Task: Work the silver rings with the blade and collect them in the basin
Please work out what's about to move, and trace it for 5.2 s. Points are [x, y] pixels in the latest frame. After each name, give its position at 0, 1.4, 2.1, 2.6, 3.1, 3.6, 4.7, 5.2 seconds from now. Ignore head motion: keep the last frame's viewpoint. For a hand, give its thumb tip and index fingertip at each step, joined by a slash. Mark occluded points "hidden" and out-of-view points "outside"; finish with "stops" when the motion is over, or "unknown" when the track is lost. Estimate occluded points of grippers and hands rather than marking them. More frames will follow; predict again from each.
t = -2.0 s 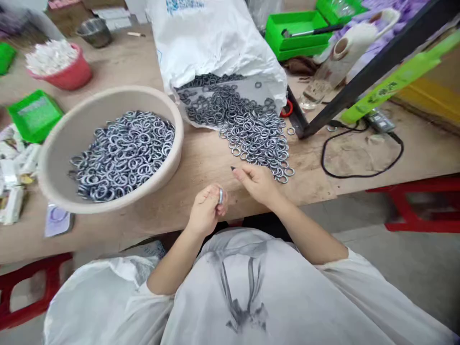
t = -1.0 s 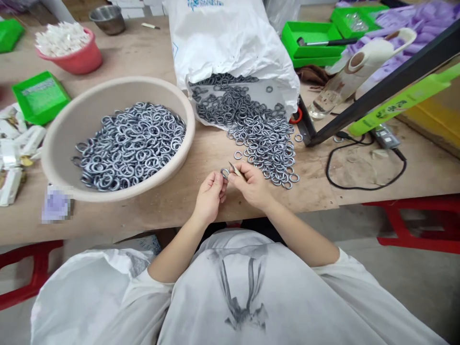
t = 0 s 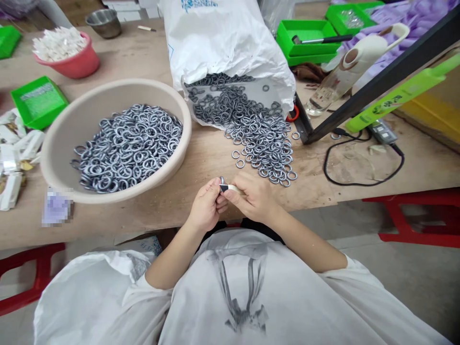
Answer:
small blade with white handle: [228, 188] [234, 173] [234, 171] [239, 162] [231, 176] [225, 187] [243, 157] [234, 171]
bunch of silver rings: hidden [223, 197] [227, 201] [211, 193] [222, 204] [217, 203] [212, 194] [222, 200]
silver ring: [236, 154] [225, 188] hidden hidden hidden hidden hidden hidden
silver ring: [240, 163] [240, 163] [240, 163] [231, 171] [226, 175] [220, 181] hidden hidden
silver ring: hidden hidden hidden hidden hidden hidden [232, 163] [227, 184]
left hand: [224, 178]/[219, 193] [225, 182]/[223, 195] [226, 191]/[224, 206] [217, 178]/[219, 183] [226, 180]/[226, 200] [220, 174]/[217, 196] [218, 173]/[217, 182] [230, 180]/[227, 193]
right hand: [225, 190]/[234, 195] [223, 176]/[226, 180] [231, 175]/[241, 187] [231, 165]/[233, 173] [217, 182]/[221, 182] [222, 190]/[231, 199] [231, 162]/[232, 167] [226, 180]/[225, 181]

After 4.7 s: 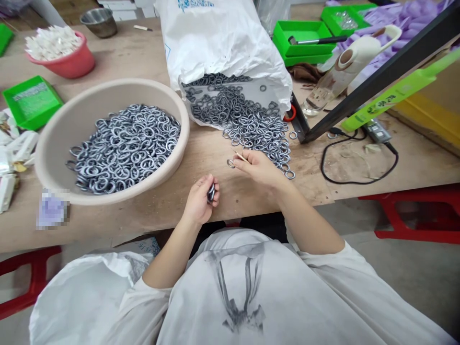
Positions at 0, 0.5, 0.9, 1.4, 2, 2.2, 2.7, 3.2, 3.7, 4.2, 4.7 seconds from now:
small blade with white handle: [241, 157] [233, 171] [230, 182] [227, 188] [248, 142] [235, 160] [229, 173] [234, 163] [242, 152] [237, 169] [235, 170]
bunch of silver rings: [211, 194] [221, 200] [217, 197] [217, 198] [210, 195] [213, 190] [217, 200] [219, 217] [204, 193] [223, 202] [221, 203]
silver ring: [231, 163] [226, 184] [220, 182] [221, 182] hidden hidden hidden hidden hidden hidden hidden
silver ring: hidden hidden hidden hidden hidden [225, 170] [220, 183] [227, 200] hidden hidden hidden
left hand: [216, 173]/[216, 182] [229, 180]/[226, 193] [222, 174]/[221, 191] [223, 176]/[218, 191] [217, 182]/[219, 179] [214, 172]/[219, 180] [222, 175]/[221, 195] [227, 190]/[221, 211] [206, 176]/[209, 182] [227, 176]/[236, 191] [227, 177]/[226, 192]
right hand: [229, 161]/[231, 167] [225, 179]/[223, 181] [222, 185]/[234, 191] [219, 193]/[235, 199] [244, 145]/[246, 146] [224, 164]/[227, 169] [226, 175]/[232, 186] [232, 164]/[241, 179] [243, 154]/[243, 155] [226, 173]/[228, 181] [226, 174]/[226, 180]

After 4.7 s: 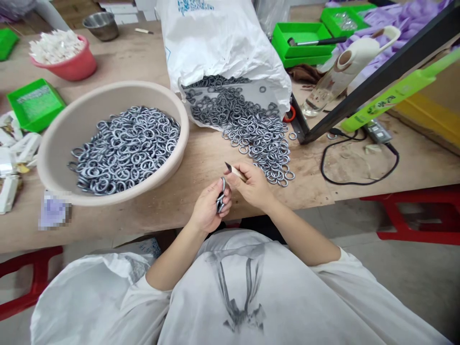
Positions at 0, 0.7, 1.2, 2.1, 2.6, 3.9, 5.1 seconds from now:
small blade with white handle: [234, 171] [228, 191] [245, 153] [235, 170] [227, 191] [237, 174] [232, 191]
bunch of silver rings: [220, 203] [218, 205] [221, 213] [220, 201] [217, 204] [223, 189] [217, 204]
silver ring: [223, 184] [222, 184] [228, 195] hidden hidden hidden hidden
silver ring: hidden hidden hidden hidden hidden [225, 172] [223, 188]
left hand: [226, 177]/[225, 193] [225, 181]/[221, 195] [230, 187]/[226, 204] [226, 179]/[224, 191] [226, 179]/[221, 192] [228, 173]/[228, 178] [225, 184]/[223, 194]
right hand: [226, 175]/[226, 180] [222, 193]/[234, 198] [239, 155]/[244, 164] [226, 176]/[224, 177] [221, 195]/[233, 202] [226, 174]/[227, 179] [228, 194]/[242, 204]

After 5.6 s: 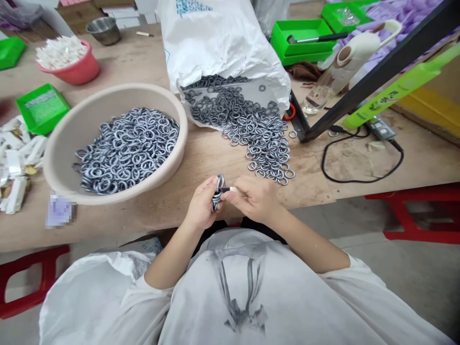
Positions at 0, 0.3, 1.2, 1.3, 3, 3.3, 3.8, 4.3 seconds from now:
small blade with white handle: [229, 190] [227, 192] [250, 162] [247, 163] [253, 164] [253, 160] [238, 177] [232, 189]
bunch of silver rings: [216, 200] [217, 202] [208, 189] [214, 190] hidden hidden hidden hidden
silver ring: hidden hidden hidden hidden hidden [242, 167] [225, 181] [228, 182]
left hand: [222, 177]/[221, 188] [221, 175]/[221, 187] [212, 174]/[215, 179] [216, 172]/[217, 182] [142, 145]/[142, 154] [154, 150]/[155, 145] [228, 177]/[224, 194] [231, 180]/[226, 198]
right hand: [225, 191]/[240, 198] [218, 197]/[234, 198] [246, 164]/[246, 164] [235, 165]/[237, 171] [251, 168]/[256, 165] [243, 163]/[241, 168] [233, 180]/[231, 185] [226, 194]/[236, 199]

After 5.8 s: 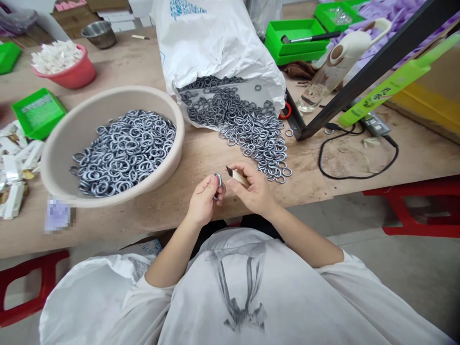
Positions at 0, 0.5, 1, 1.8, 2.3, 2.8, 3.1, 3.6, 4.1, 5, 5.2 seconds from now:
small blade with white handle: [235, 174] [225, 189] [245, 150] [234, 174] [226, 187] [242, 156] [239, 160] [231, 169] [232, 183] [248, 147] [236, 162]
bunch of silver rings: hidden hidden [220, 198] [220, 194] [218, 196] [219, 195] [211, 191] [219, 200] [218, 200] [206, 192] [213, 189]
silver ring: hidden hidden hidden hidden hidden hidden [229, 171] [222, 184] [222, 187] hidden hidden
left hand: [219, 175]/[219, 191] [219, 179]/[216, 197] [224, 192]/[227, 204] [228, 179]/[225, 188] [222, 178]/[220, 191] [224, 186]/[228, 189] [214, 175]/[221, 182] [220, 177]/[229, 192] [224, 181]/[221, 195] [210, 178]/[213, 182] [213, 171]/[218, 179]
right hand: [225, 181]/[225, 172] [222, 195]/[234, 200] [239, 158]/[245, 153] [221, 181]/[221, 178] [223, 192]/[238, 200] [241, 161]/[245, 157] [229, 164]/[230, 173] [224, 177]/[226, 182] [224, 186]/[239, 193] [247, 150]/[248, 150] [225, 166]/[225, 169]

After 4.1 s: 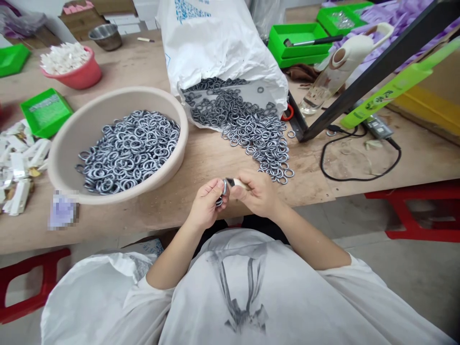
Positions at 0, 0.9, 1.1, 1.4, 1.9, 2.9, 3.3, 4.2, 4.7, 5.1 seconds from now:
small blade with white handle: [235, 182] [250, 148] [238, 162] [231, 174] [226, 186] [235, 173] [232, 174] [233, 173] [229, 140] [235, 153]
bunch of silver rings: [220, 199] [208, 191] [215, 189] [222, 197] [218, 198] [223, 195] [222, 199] [225, 203] [207, 195] [207, 181]
silver ring: hidden hidden [226, 166] [224, 177] [221, 179] hidden hidden hidden hidden hidden
left hand: [227, 181]/[224, 194] [213, 178]/[216, 181] [216, 170]/[220, 179] [226, 176]/[225, 189] [225, 176]/[221, 189] [228, 176]/[228, 185] [229, 177]/[227, 190] [232, 191]/[228, 209] [213, 178]/[214, 182] [221, 171]/[219, 176]
right hand: [227, 185]/[241, 192] [249, 151]/[250, 151] [227, 166]/[227, 169] [222, 178]/[221, 174] [222, 191]/[233, 195] [223, 176]/[225, 181] [222, 181]/[223, 178] [230, 175]/[242, 187] [229, 145]/[233, 141] [233, 161]/[228, 156]

